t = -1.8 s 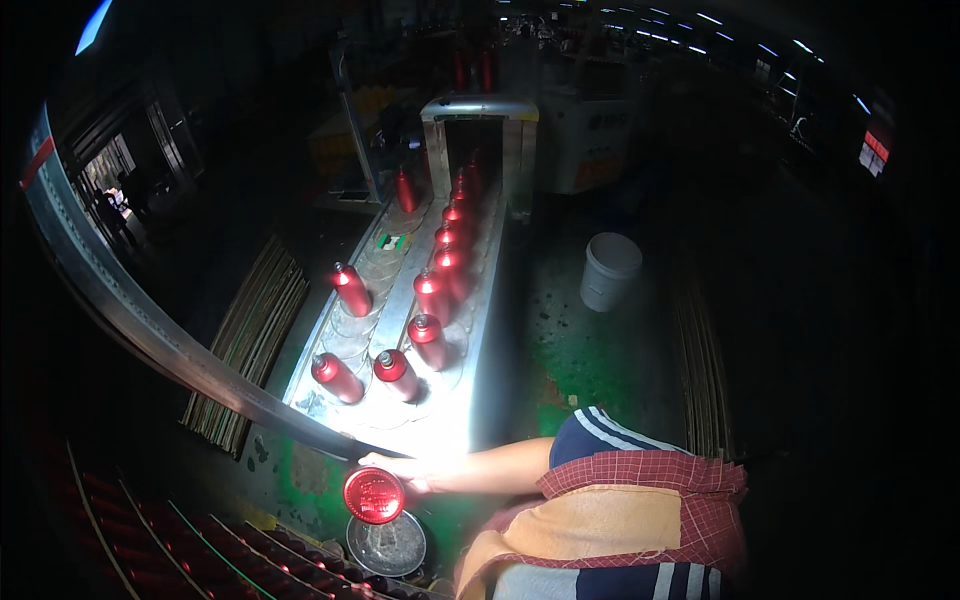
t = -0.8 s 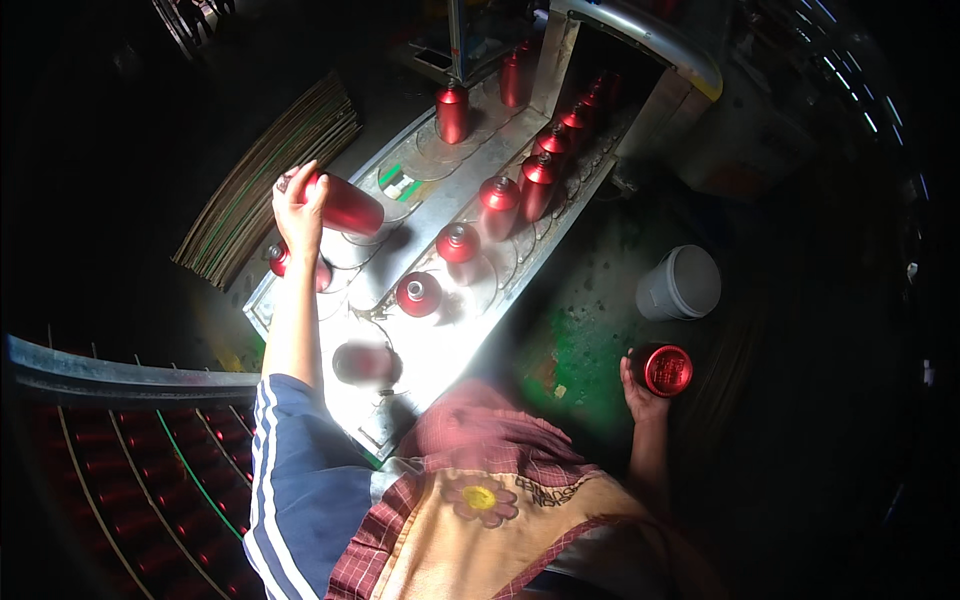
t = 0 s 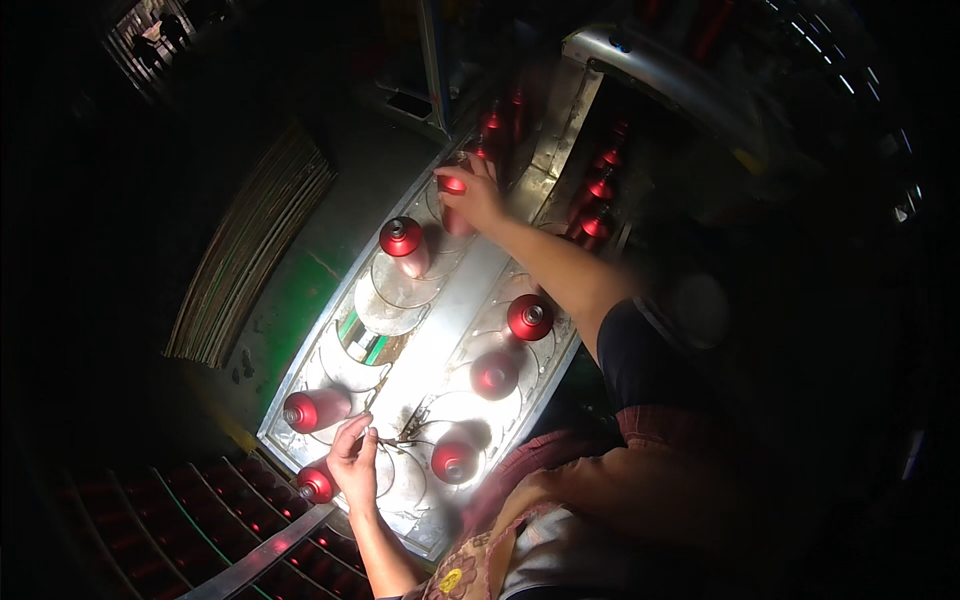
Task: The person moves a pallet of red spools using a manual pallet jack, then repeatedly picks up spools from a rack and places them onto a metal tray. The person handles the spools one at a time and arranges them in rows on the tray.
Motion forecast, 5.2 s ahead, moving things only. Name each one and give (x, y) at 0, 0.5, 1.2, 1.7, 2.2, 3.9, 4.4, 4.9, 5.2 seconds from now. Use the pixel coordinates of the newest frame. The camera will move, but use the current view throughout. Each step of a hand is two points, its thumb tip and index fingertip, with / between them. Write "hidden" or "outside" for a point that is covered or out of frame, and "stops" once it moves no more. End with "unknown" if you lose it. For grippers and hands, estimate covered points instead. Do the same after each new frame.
red metal bottle: (458, 196) (486, 170) hidden hidden hidden hidden hidden hidden hidden
red metal bottle: hidden hidden hidden hidden hidden hidden hidden outside (199, 595)
left hand: (370, 432)/(366, 418) (472, 399)/(480, 377) (638, 367)/(634, 344) outside/(570, 597) outside unknown
right hand: (442, 199)/(438, 172) (495, 221)/(482, 205) (805, 395)/(802, 378) (690, 546)/(682, 540) (582, 540)/(567, 532) unknown

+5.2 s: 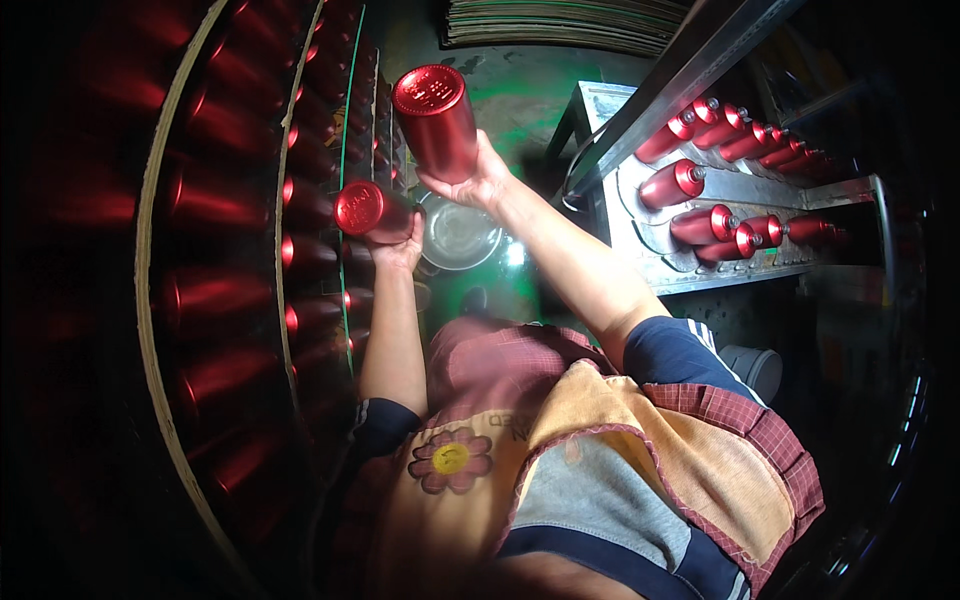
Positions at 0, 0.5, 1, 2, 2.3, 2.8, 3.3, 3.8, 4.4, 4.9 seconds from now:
red metal bottle: (372, 213) (367, 211) (528, 295) (751, 174) (755, 179) (859, 223) stops
red metal bottle: (437, 123) (427, 144) (624, 253) (802, 293) (777, 199) (765, 198) (789, 193) (872, 236) stops
left hand: (363, 215)/(387, 197) (376, 209)/(388, 197) (436, 226)/(463, 215) (776, 184)/(782, 177) (786, 190)/(790, 183) (769, 138)/(769, 130) (773, 127)/(775, 120) (801, 134)/(799, 127) (834, 164)/(831, 155) (842, 219)/(840, 202)
right hand: (463, 127)/(430, 132) (472, 136)/(430, 144) (722, 261)/(687, 247) (867, 288)/(867, 281) (821, 191)/(827, 184) (800, 197)/(798, 184) (829, 203)/(827, 186) (874, 255)/(876, 245) (896, 326)/(897, 319) (886, 347)/(887, 341)

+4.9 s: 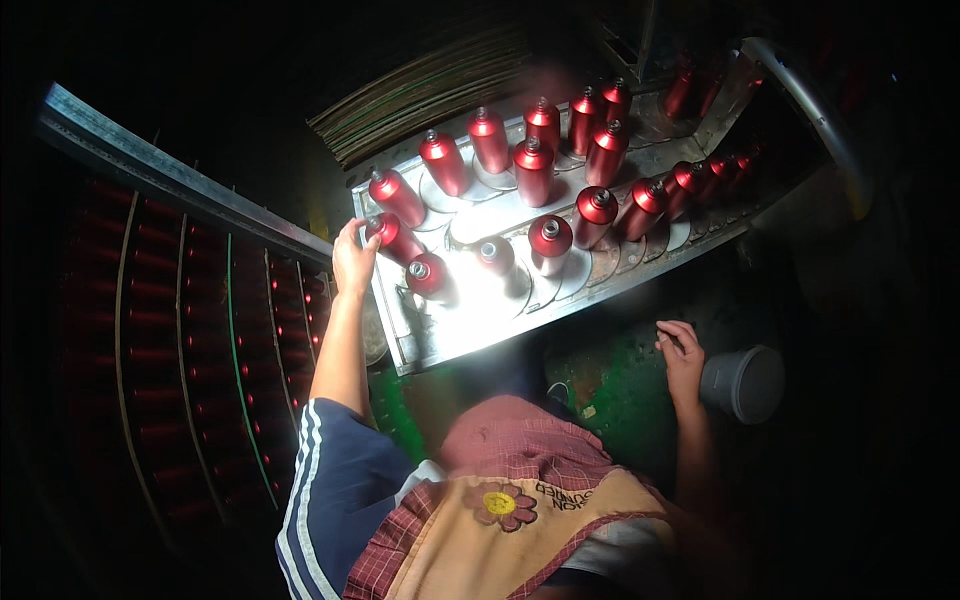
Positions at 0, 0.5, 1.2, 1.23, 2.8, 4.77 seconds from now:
red metal bottle: hidden hidden (102, 493) (102, 493) (197, 443) (237, 407)
red metal bottle: hidden hidden (95, 389) (95, 389) (208, 354) (358, 469)
left hand: (376, 239)/(362, 223) (382, 434)/(386, 423) (115, 493)/(103, 482) (102, 479)/(89, 469) (175, 443)/(168, 420) (249, 346)/(274, 353)
right hand: (661, 338)/(658, 328) (410, 402)/(401, 398) (93, 387)/(82, 377) (87, 386)/(76, 372) (205, 342)/(209, 316) (335, 457)/(359, 449)

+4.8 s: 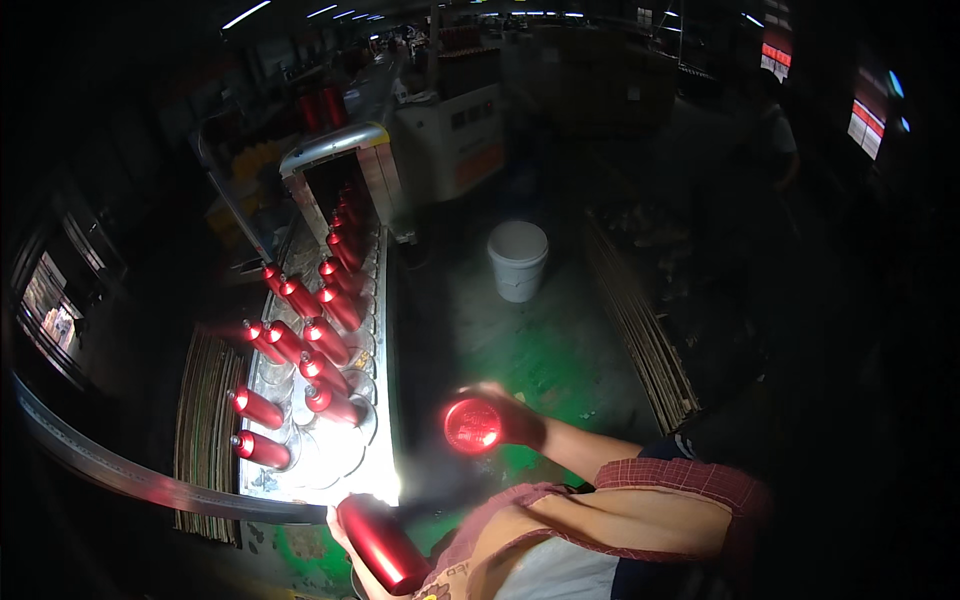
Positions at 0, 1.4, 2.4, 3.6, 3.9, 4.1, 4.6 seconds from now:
red metal bottle: (324, 374) (324, 374) (324, 374) (254, 311) (242, 320) (238, 301) (265, 303)
red metal bottle: (327, 340) (327, 340) (327, 340) (266, 320) (250, 327) (247, 293) (261, 280)
red metal bottle: (382, 543) (276, 315) (229, 309) (227, 296) (227, 296) (227, 296) hidden
red metal bottle: (480, 423) (429, 293) (317, 300) hidden hidden hidden hidden
left hand: (319, 518)/(336, 493) (233, 366)/(257, 360) (228, 335)/(219, 331) (263, 335)/(255, 327) (250, 347)/(242, 339) (233, 329)/(226, 325) (338, 298)/(338, 301)
right hand: (460, 439)/(449, 408) (419, 256)/(408, 266) (320, 303)/(313, 292) (265, 316)/(253, 312) (251, 327)/(239, 325) (255, 289)/(246, 287) (375, 269)/(370, 270)

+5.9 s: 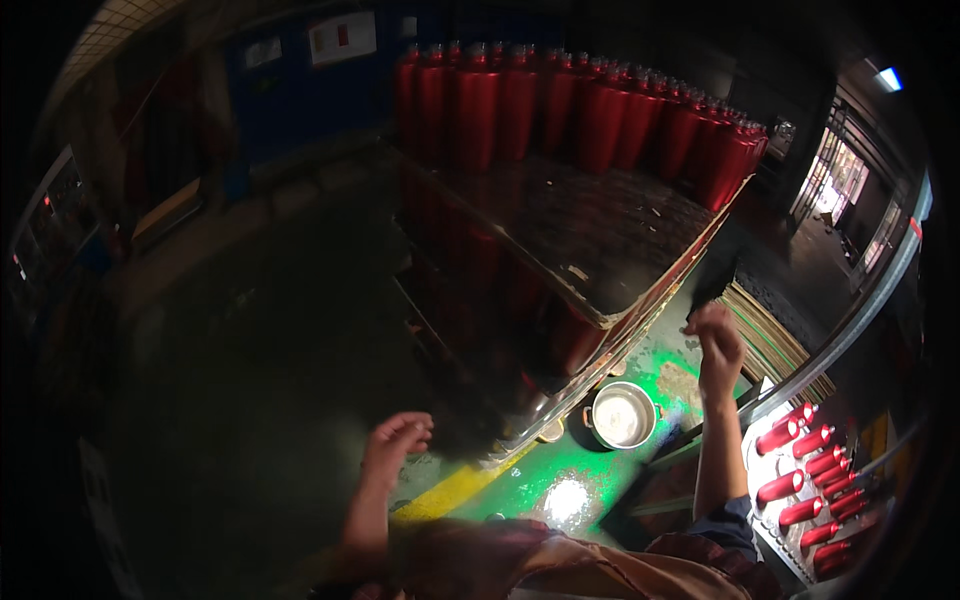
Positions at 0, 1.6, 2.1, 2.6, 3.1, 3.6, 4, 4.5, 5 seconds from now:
red metal bottle: hidden (471, 254) (651, 466) (664, 374) (646, 349) (709, 407) (770, 469) (817, 512) (858, 461)
red metal bottle: hidden (786, 345) (702, 555) (739, 407) (723, 361) (753, 442) (761, 555) outside hidden
left hand: (420, 423)/(427, 416) (374, 189)/(395, 127) (670, 408)/(691, 405) (669, 364)/(681, 372) (654, 357)/(666, 365) (746, 437)/(740, 451) (790, 509)/(780, 522) (827, 536)/(816, 550) (871, 433)/(869, 444)
right hand: (697, 331)/(693, 325) (802, 356)/(851, 329) (725, 577)/(738, 577) (746, 413)/(740, 408) (733, 368)/(714, 358) (770, 450)/(761, 438) (770, 571)/(770, 555) outside unknown

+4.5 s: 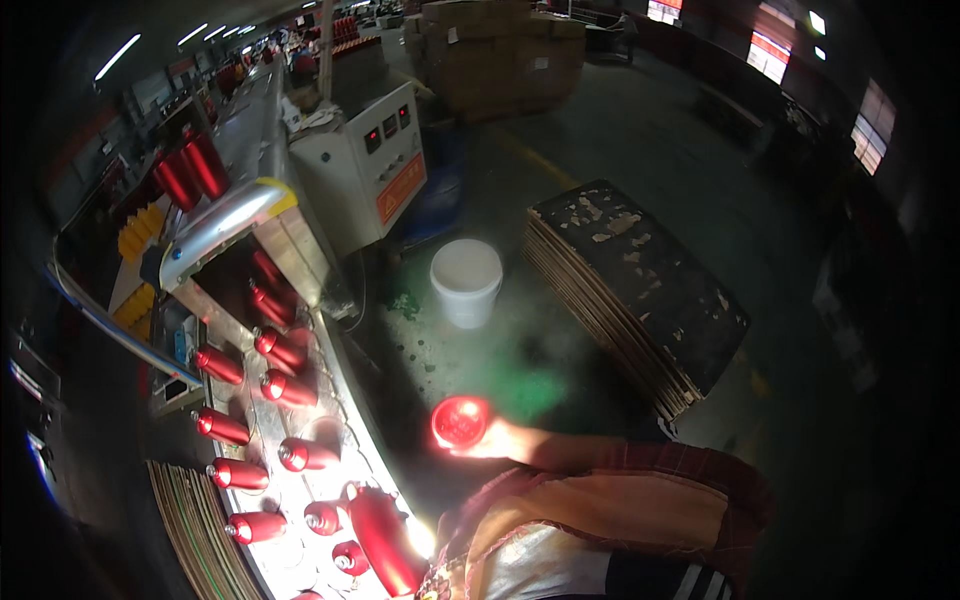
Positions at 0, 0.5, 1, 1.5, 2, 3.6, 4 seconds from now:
red metal bottle: (387, 540) (309, 568) outside outside outside hidden hidden
red metal bottle: (462, 423) (382, 360) (362, 331) (221, 490) (201, 473) hidden hidden
left hand: (366, 482)/(378, 467) (260, 571)/(257, 548) outside outside outside outside outside
right hand: (458, 407)/(441, 422) (376, 357)/(357, 371) (357, 317)/(337, 331) (221, 481)/(198, 473) (195, 476)/(179, 471) outside outside

